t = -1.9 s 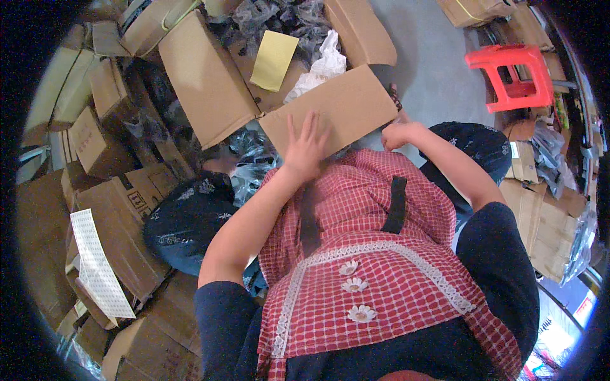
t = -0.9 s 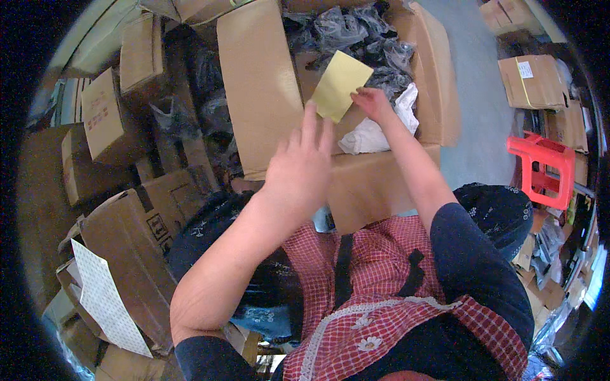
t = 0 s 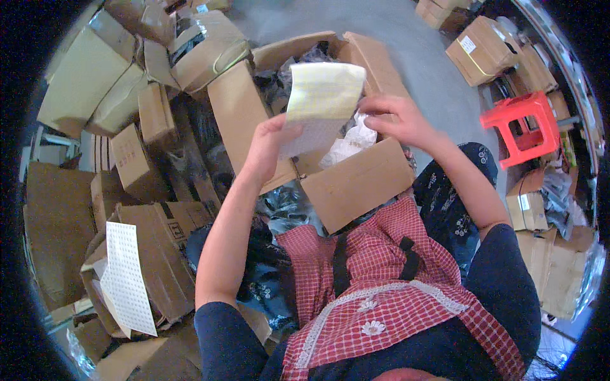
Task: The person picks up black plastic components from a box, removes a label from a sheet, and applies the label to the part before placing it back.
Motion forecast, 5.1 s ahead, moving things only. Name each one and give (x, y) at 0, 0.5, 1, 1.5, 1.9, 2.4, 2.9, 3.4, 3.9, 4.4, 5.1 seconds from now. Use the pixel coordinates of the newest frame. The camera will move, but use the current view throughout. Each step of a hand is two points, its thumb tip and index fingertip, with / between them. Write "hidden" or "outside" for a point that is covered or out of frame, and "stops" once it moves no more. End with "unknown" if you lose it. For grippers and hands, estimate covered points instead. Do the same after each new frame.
yellow-backed label sheet: (322, 105) (356, 133) (349, 156) (347, 176) (330, 163) (338, 193) (332, 191) stops
white cloth: (353, 141) (353, 141) (353, 141) (353, 141) (353, 141) (353, 141) (353, 141) (356, 140) (347, 72) (428, 121) (399, 146)
left hand: (301, 129)/(309, 119) (325, 151)/(329, 135) (326, 148)/(335, 131) (305, 119)/(320, 124) (318, 139)/(318, 141) (327, 170)/(324, 167) (306, 168)/(307, 162) (320, 167)/(319, 154) (302, 153)/(296, 143) (308, 166)/(299, 152) (310, 172)/(304, 149)
right hand: (371, 127)/(360, 109) (363, 128)/(358, 118) (362, 140)/(346, 119) (337, 130)/(332, 124) (333, 140)/(326, 132) (337, 163)/(326, 153) (370, 147)/(363, 143) (376, 148)/(378, 138) (410, 34)/(394, 31) (454, 109)/(450, 109) (400, 119)/(399, 115)

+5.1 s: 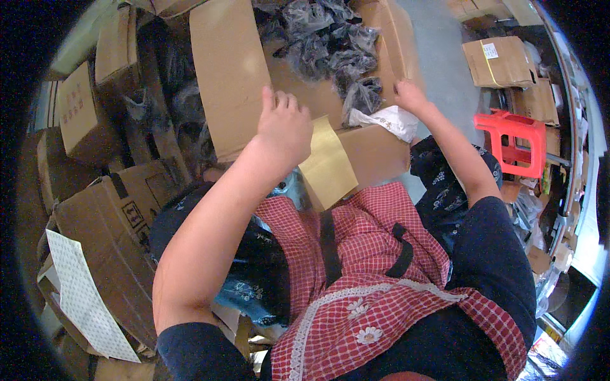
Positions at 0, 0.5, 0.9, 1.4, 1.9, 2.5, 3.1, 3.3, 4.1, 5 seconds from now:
white cloth: (389, 121) (393, 119) (470, 113) (409, 113) stops
translucent plastic bag: (362, 97) (362, 97) (362, 97) (362, 97) (343, 100) (331, 96) (319, 20) (359, 18) (347, 20) (347, 20)
bunch of black plastic brackets: hidden hidden hidden hidden hidden hidden (314, 95) (314, 95) (307, 87) (384, 10)
left hand: (299, 136)/(295, 107) (303, 136)/(303, 100) (299, 134)/(293, 110) (293, 141)/(288, 123) (286, 150)/(282, 128) (289, 150)/(284, 130) (290, 151)/(286, 130) (301, 146)/(302, 103) (288, 184)/(290, 151) (300, 57)/(278, 36)
right hand: (398, 94)/(397, 90) (413, 125)/(414, 123) (496, 112)/(499, 112) (381, 96)/(386, 92) (355, 109)/(357, 107) (339, 105)/(344, 104) (388, 27)/(382, 31) (370, 53)/(365, 54) (306, 126)/(304, 121) (367, 52)/(369, 33)

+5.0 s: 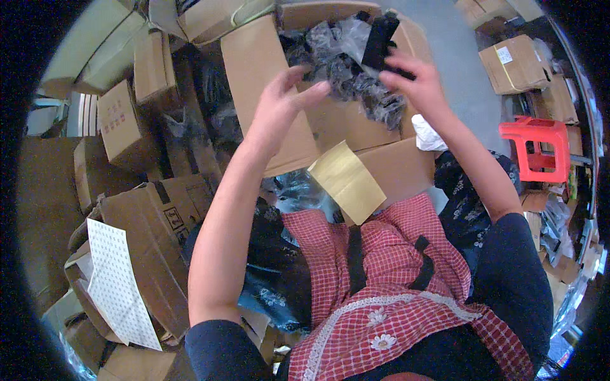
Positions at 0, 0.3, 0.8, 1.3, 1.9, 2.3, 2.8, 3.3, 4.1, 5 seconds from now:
bunch of black plastic brackets: (383, 45) (417, 116) (428, 97) (440, 83) (482, 126) (448, 107) (453, 109) (453, 107) (437, 104) (502, 127)
left hand: (323, 87)/(302, 67) (384, 107)/(375, 75) (384, 98)/(379, 74) (376, 87)/(378, 74) (400, 151)/(392, 137) (379, 101)/(376, 103) (380, 94)/(382, 103) (375, 95)/(373, 105) (378, 87)/(382, 98) (376, 114)/(367, 104)
right hand: (385, 76)/(385, 57) (378, 145)/(366, 122) (419, 117)/(410, 107) (424, 109)/(411, 99) (401, 98)/(403, 91) (409, 112)/(402, 104) (397, 138)/(392, 121) (417, 130)/(413, 119) (431, 107)/(431, 90) (391, 98)/(393, 97)

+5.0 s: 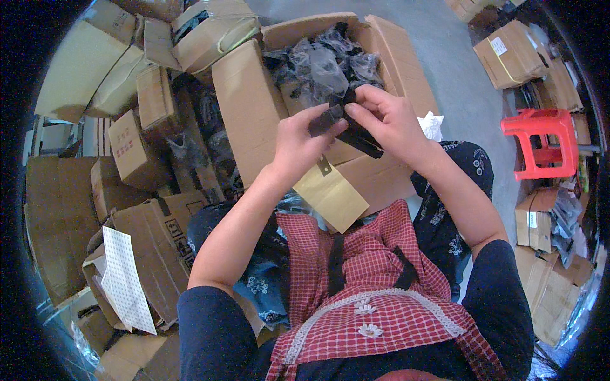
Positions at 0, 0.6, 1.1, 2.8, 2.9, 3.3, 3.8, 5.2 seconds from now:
bunch of black plastic brackets: (343, 126) (341, 110) (332, 120) (357, 103) (358, 103) (369, 104) (348, 121) (332, 113)
left hand: (343, 125)/(336, 117) (323, 107)/(325, 110) (302, 98)/(332, 108) (342, 116)/(339, 107) (343, 115)/(340, 108) (331, 113)/(351, 118) (339, 116)/(350, 126) (329, 112)/(345, 105)
right hand: (349, 109)/(355, 107) (380, 80)/(375, 76) (386, 148)/(381, 140) (368, 80)/(365, 67) (373, 77)/(370, 63) (405, 81)/(402, 61) (367, 126)/(371, 117) (336, 143)/(340, 103)

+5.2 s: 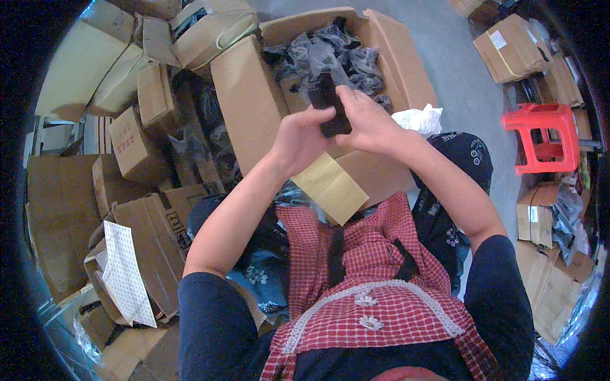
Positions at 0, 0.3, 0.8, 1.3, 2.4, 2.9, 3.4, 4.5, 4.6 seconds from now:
yellow-backed label sheet: (331, 188) (331, 188) (331, 188) (331, 188) (332, 184) (320, 93) (324, 129) (321, 141) (321, 143)
bunch of black plastic brackets: (330, 105) (334, 103) (316, 117) (326, 112) (275, 131) (244, 141) (263, 147) (277, 153) (277, 153)
left hand: (326, 103)/(343, 97) (338, 112)/(341, 105) (311, 92)/(344, 86) (348, 129)/(334, 107) (271, 112)/(282, 107) (243, 127)/(259, 112) (266, 138)/(276, 125) (278, 135)/(290, 132) (280, 134)/(290, 133)
right hand: (334, 135)/(337, 95) (348, 136)/(340, 99) (346, 131)/(319, 107) (324, 121)/(313, 90) (327, 157)/(327, 148) (352, 88)/(346, 82) (338, 108)/(333, 97) (313, 132)/(310, 126) (309, 140)/(307, 134)

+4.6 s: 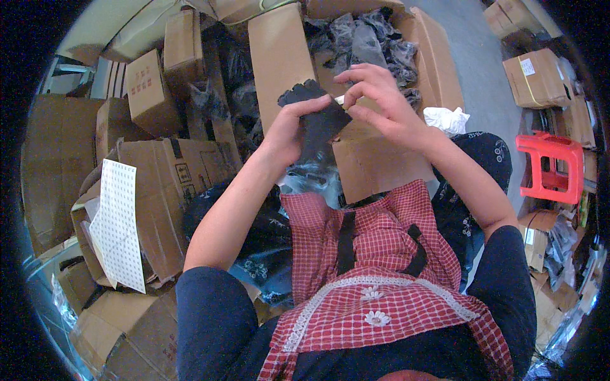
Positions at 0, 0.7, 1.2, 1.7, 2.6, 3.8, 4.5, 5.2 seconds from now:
yellow-backed label sheet: (360, 118) (363, 112) (359, 116) (356, 102) (346, 100) (363, 110) (362, 109) hidden
bunch of black plastic brackets: (316, 116) (318, 115) (314, 115) (320, 117) (317, 119) hidden (319, 117) (326, 128)
left hand: (325, 98)/(332, 100) (323, 96)/(331, 99) (315, 89)/(326, 96) (310, 86)/(326, 92) (316, 90)/(327, 91) unknown
right hand: (356, 109)/(355, 103) (366, 94)/(363, 80) (361, 103)/(355, 96) (355, 121)/(352, 115) (359, 125)/(339, 116) (370, 95)/(366, 83) (368, 96)/(365, 87) (349, 126)/(345, 121)

